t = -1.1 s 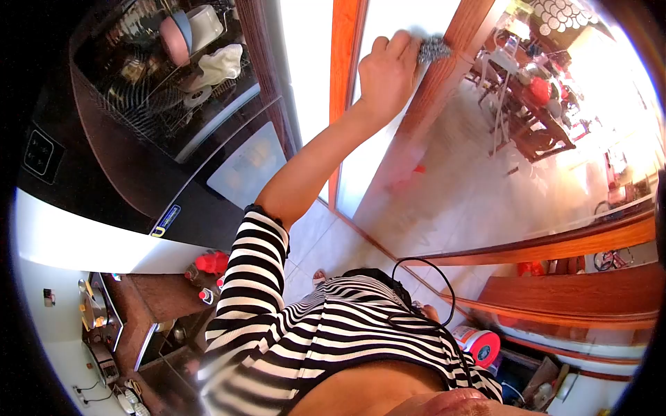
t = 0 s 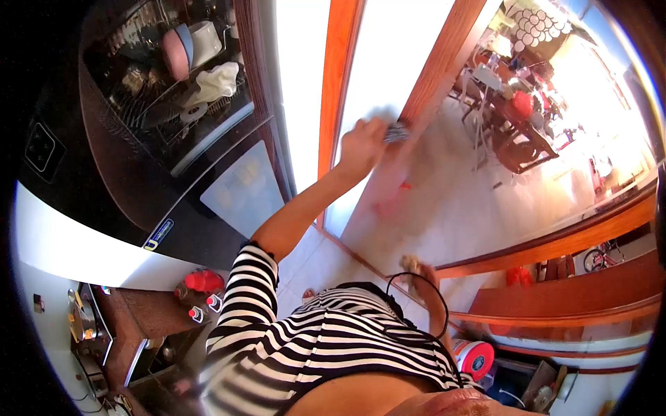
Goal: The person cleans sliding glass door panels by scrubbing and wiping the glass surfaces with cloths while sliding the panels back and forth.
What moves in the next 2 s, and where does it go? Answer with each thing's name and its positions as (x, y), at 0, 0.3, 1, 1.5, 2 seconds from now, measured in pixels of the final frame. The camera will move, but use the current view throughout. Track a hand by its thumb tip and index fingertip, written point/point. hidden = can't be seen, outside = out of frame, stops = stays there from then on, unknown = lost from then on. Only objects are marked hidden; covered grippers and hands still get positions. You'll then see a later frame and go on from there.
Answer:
steel wool scrubber: (394, 132) (321, 213) (275, 281) (273, 286) (302, 272)
pale cleaning cloth: (410, 264) (496, 94) (359, 176) (469, 59) (386, 178)
left hand: (382, 140)/(385, 129) (323, 220)/(314, 217) (280, 286)/(272, 287) (278, 292)/(271, 291) (305, 277)/(295, 276)
right hand: (412, 276)/(415, 264) (490, 122)/(500, 84) (348, 184)/(342, 177) (454, 54)/(468, 41) (388, 185)/(384, 171)

